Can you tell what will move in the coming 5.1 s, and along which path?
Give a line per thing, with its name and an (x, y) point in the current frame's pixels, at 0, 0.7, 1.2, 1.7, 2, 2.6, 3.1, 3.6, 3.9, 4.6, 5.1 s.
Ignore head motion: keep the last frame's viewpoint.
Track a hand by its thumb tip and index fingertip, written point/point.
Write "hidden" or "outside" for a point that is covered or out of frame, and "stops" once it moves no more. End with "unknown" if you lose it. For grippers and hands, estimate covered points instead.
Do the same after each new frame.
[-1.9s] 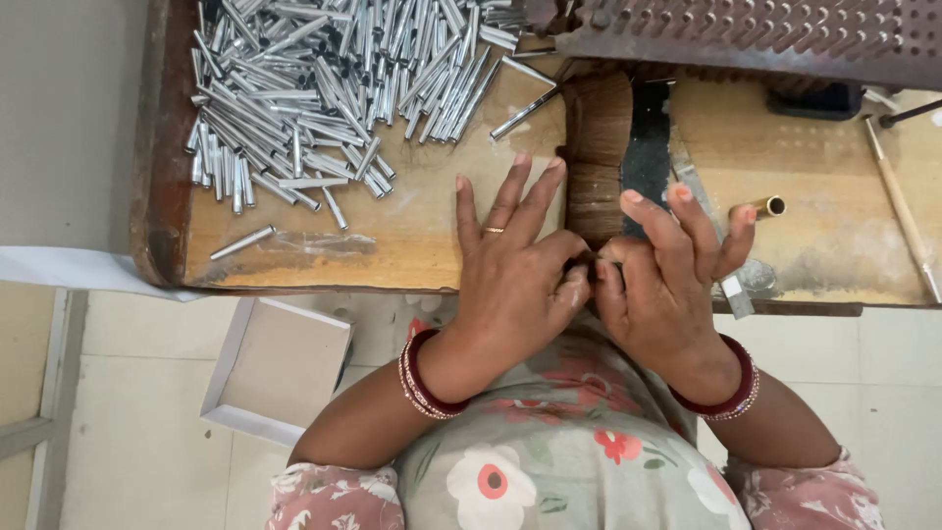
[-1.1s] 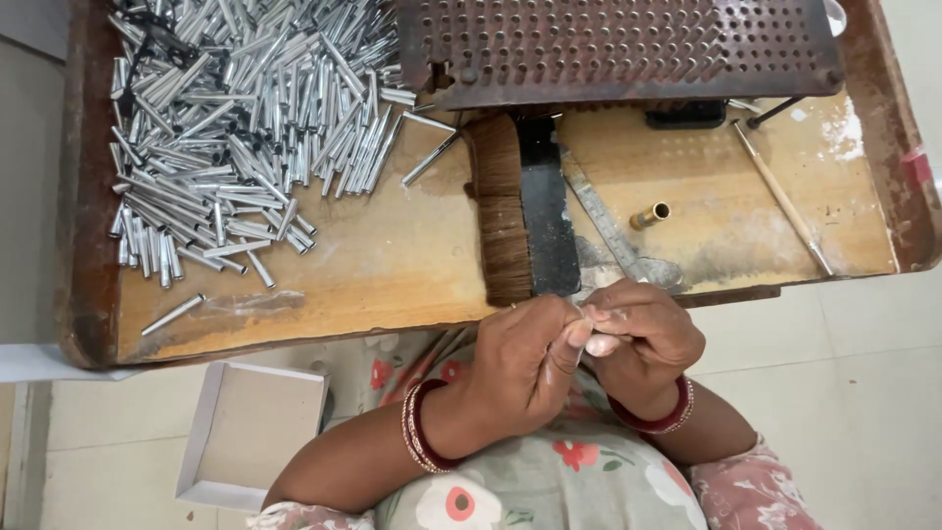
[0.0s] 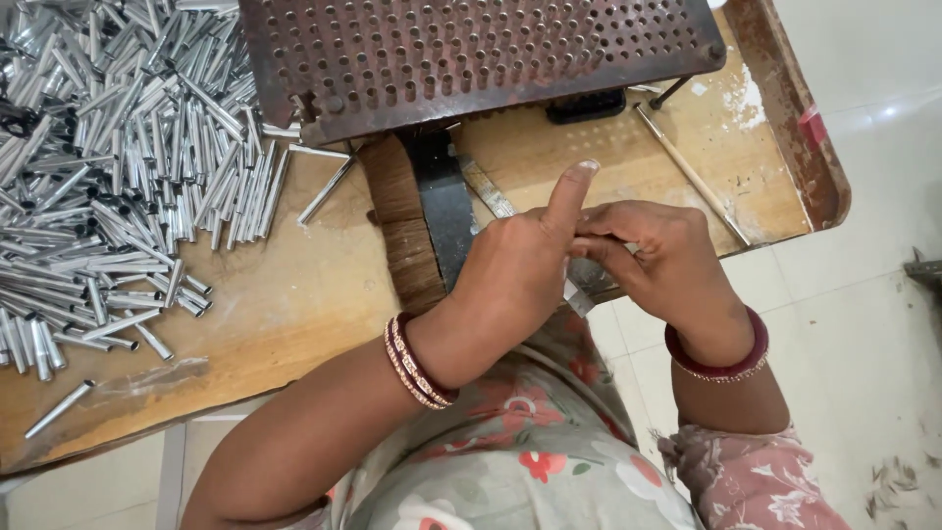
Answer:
short brass tube: hidden (583, 235) (586, 235) (589, 222) (570, 226) (559, 243) stops
small tuft of brown bristles: (578, 230) (576, 230) (591, 232) (585, 219) (580, 213) (587, 293) (562, 326) (654, 284) (648, 278) (573, 326) (571, 343)
left hand: (554, 250)/(579, 164) (396, 301)/(381, 326) (367, 282)/(358, 276) (373, 285)/(357, 276) (373, 279)/(357, 273) (543, 307)/(539, 279) (534, 329)/(537, 337) (223, 232)/(226, 224) (198, 198)/(185, 181) (484, 343)/(497, 321) (478, 347)/(493, 334)
right hand: (578, 248)/(580, 226) (551, 247)/(577, 227) (559, 244)/(589, 222) (557, 238)/(585, 220) (576, 213)/(588, 206) (628, 298)/(613, 286) (549, 327)/(564, 306) (641, 289)/(643, 271) (631, 284)/(636, 265) (597, 322)/(583, 306) (575, 337)/(572, 322)

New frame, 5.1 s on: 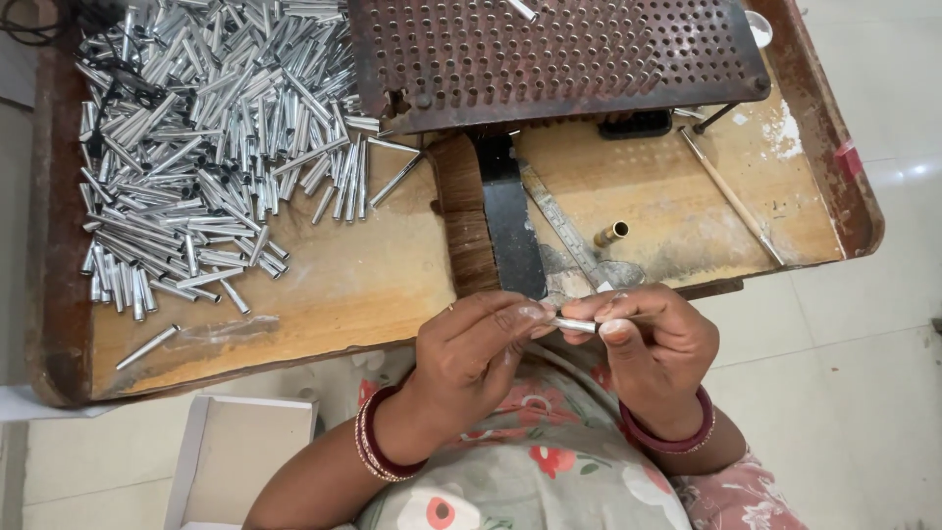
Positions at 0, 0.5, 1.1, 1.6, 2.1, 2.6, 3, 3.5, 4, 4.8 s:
short brass tube: (611, 234) (611, 234) (611, 234) (611, 234) (611, 234) (627, 216) (586, 224) (583, 212) stops
thin wooden stick with metal tip: (732, 196) (732, 196) (732, 196) (732, 196) (732, 196) (732, 196) (732, 196) (732, 196) (608, 308) (649, 215)
silver metal ferrule: (577, 324) (574, 331) (558, 329) (560, 334) (425, 251) (413, 256) (406, 244) (407, 251) (446, 258) (507, 283)
left hand: (522, 324)/(540, 308) (524, 326)/(538, 312) (507, 329)/(527, 314) (520, 341)/(529, 322) (417, 294)/(434, 268) (429, 263)/(413, 252) (410, 249)/(398, 241) (410, 252)/(401, 247) (446, 265)/(445, 261) (509, 296)/(506, 287)
right hand: (615, 322)/(612, 310) (616, 333)/(614, 320) (589, 404)/(599, 307) (620, 442)/(604, 301) (598, 324)/(605, 307) (604, 217)/(642, 181) (551, 233)/(566, 208) (658, 188)/(675, 157) (595, 308)/(614, 293) (650, 227)/(663, 221)

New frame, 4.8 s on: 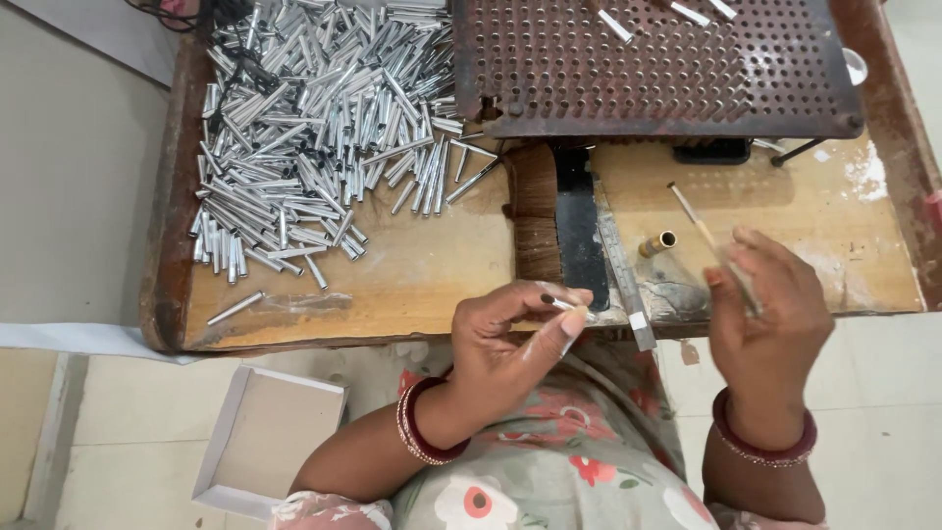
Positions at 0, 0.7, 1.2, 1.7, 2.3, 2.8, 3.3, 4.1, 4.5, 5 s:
thin wooden stick with metal tip: (715, 249) (745, 237) stops
silver metal ferrule: (568, 308) (597, 363) (597, 366) (622, 365) (666, 374) (706, 301) hidden hidden hidden hidden
small tuft of brown bristles: hidden hidden hidden hidden hidden hidden hidden (535, 310) (577, 296) (596, 340)
left hand: (569, 320)/(566, 311) (574, 341)/(578, 339) (567, 339)/(577, 341) (610, 378)/(605, 367) (603, 393)/(596, 375) (624, 405)/(602, 388) (479, 315)/(468, 263) (526, 337)/(524, 305) (525, 320)/(524, 303) (579, 342)/(572, 346)
right hand: (714, 260)/(729, 255) (597, 376)/(609, 350) (595, 377)/(608, 356) (603, 381)/(638, 370) (668, 375)/(667, 361) (715, 310)/(727, 303) (632, 295)/(648, 275) (546, 310)/(562, 309) (586, 294)/(596, 284) (577, 359)/(603, 324)

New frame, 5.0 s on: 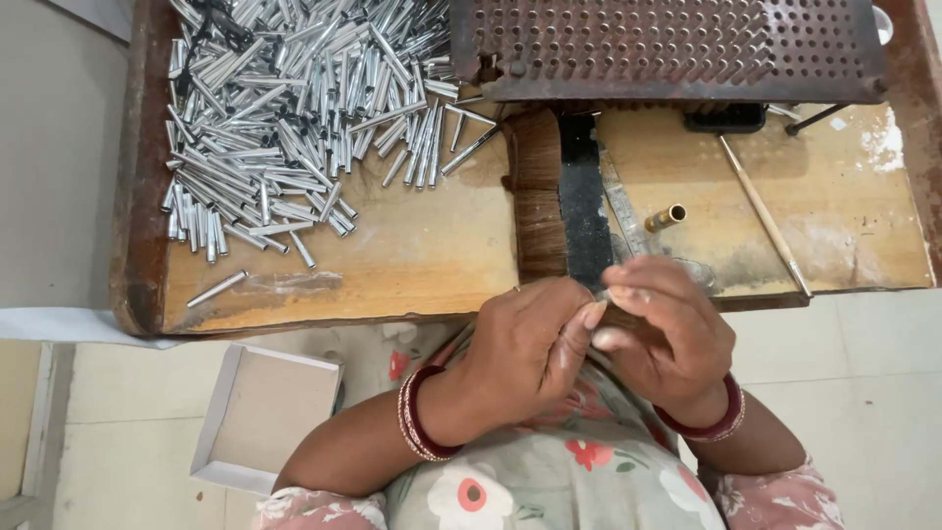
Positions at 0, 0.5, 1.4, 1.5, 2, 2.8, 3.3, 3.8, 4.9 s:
short brass tube: (665, 218) (665, 218) (688, 225) (689, 224) (693, 217) (700, 207) (698, 208) (696, 208) (688, 209)
small tuft of brown bristles: (615, 309) (590, 299) (687, 223) (688, 221) (692, 215) (699, 207) (692, 206) (687, 207) (696, 271)
left hand: (600, 310)/(591, 314) (560, 289)/(557, 305) (681, 268)/(707, 155) (670, 252)/(712, 159) (680, 257)/(723, 142) (523, 221)/(506, 225) (511, 220)/(494, 207) (508, 223)/(492, 211) (635, 273)/(622, 233)
right hand: (594, 329)/(623, 294) (621, 332)/(632, 292) (704, 219)/(708, 219) (702, 224)/(707, 224) (655, 288)/(714, 192) (682, 217)/(697, 195) (670, 217)/(692, 203) (661, 219)/(685, 209) (740, 272)/(720, 271)

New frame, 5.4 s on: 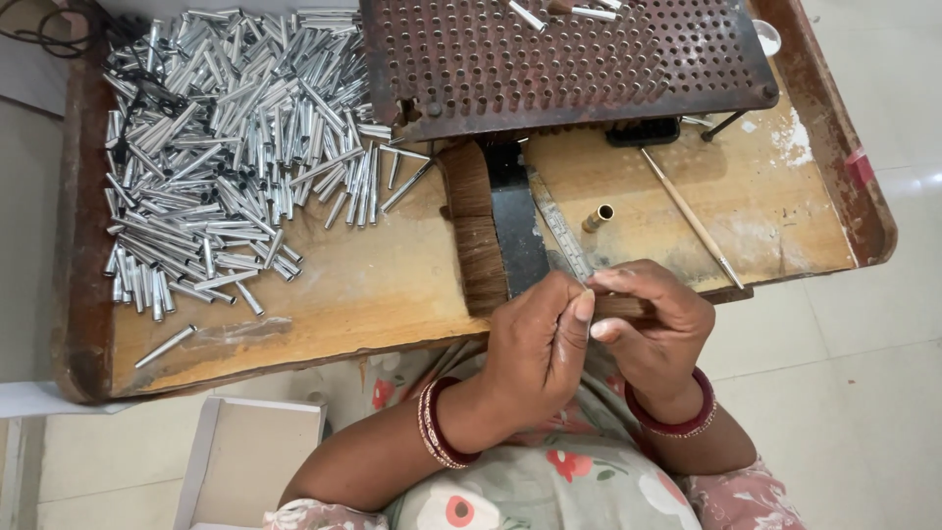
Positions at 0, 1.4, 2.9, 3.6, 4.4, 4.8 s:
thin wooden stick with metal tip: (692, 218) (692, 218) (692, 218) (666, 256) (609, 293) (640, 217)
silver metal ferrule: hidden (575, 315) (568, 328) (485, 271) (500, 283) (560, 331)
left hand: (586, 297)/(583, 306) (543, 328)/(555, 300) (558, 341)/(554, 325) (485, 282)/(487, 268) (506, 292)/(505, 287) (563, 339)/(554, 320)
right hand: (600, 325)/(608, 280) (628, 311)/(615, 304) (596, 417)/(589, 284) (661, 252)/(670, 246) (608, 295)/(627, 282) (575, 346)/(579, 316)

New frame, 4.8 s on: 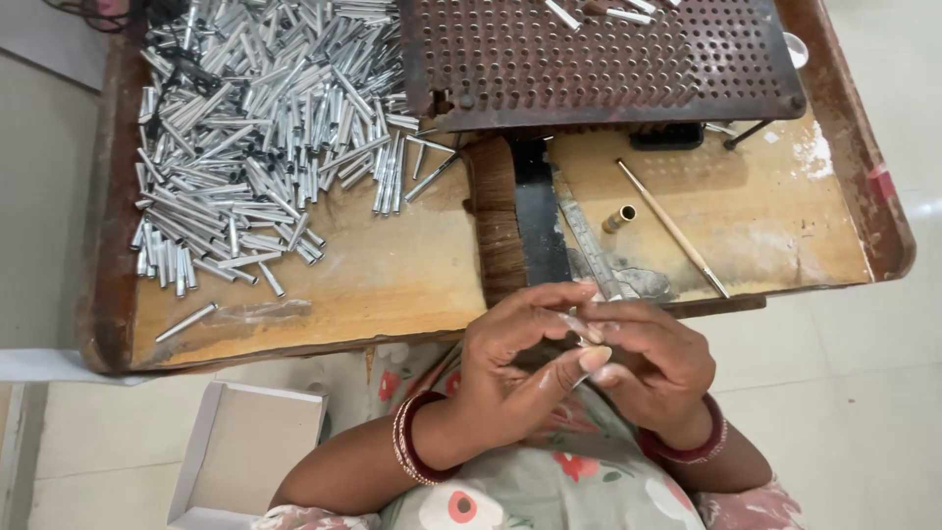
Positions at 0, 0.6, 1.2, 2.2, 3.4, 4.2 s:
steel ruler: (589, 246) (589, 246) (589, 246) (607, 260) (616, 265) (616, 265)
silver metal ferrule: (587, 342) (590, 355) (586, 355) (677, 345) (645, 365) (615, 334)
left hand: (593, 350)/(584, 330) (568, 338)/(564, 334) (550, 329)/(557, 331) (596, 394)/(594, 366) (588, 336)/(605, 308) (555, 333)/(559, 303)
right hand: (600, 357)/(605, 327) (594, 365)/(609, 345) (591, 363)/(604, 349) (688, 351)/(691, 342) (660, 375)/(674, 357) (636, 343)/(640, 348)

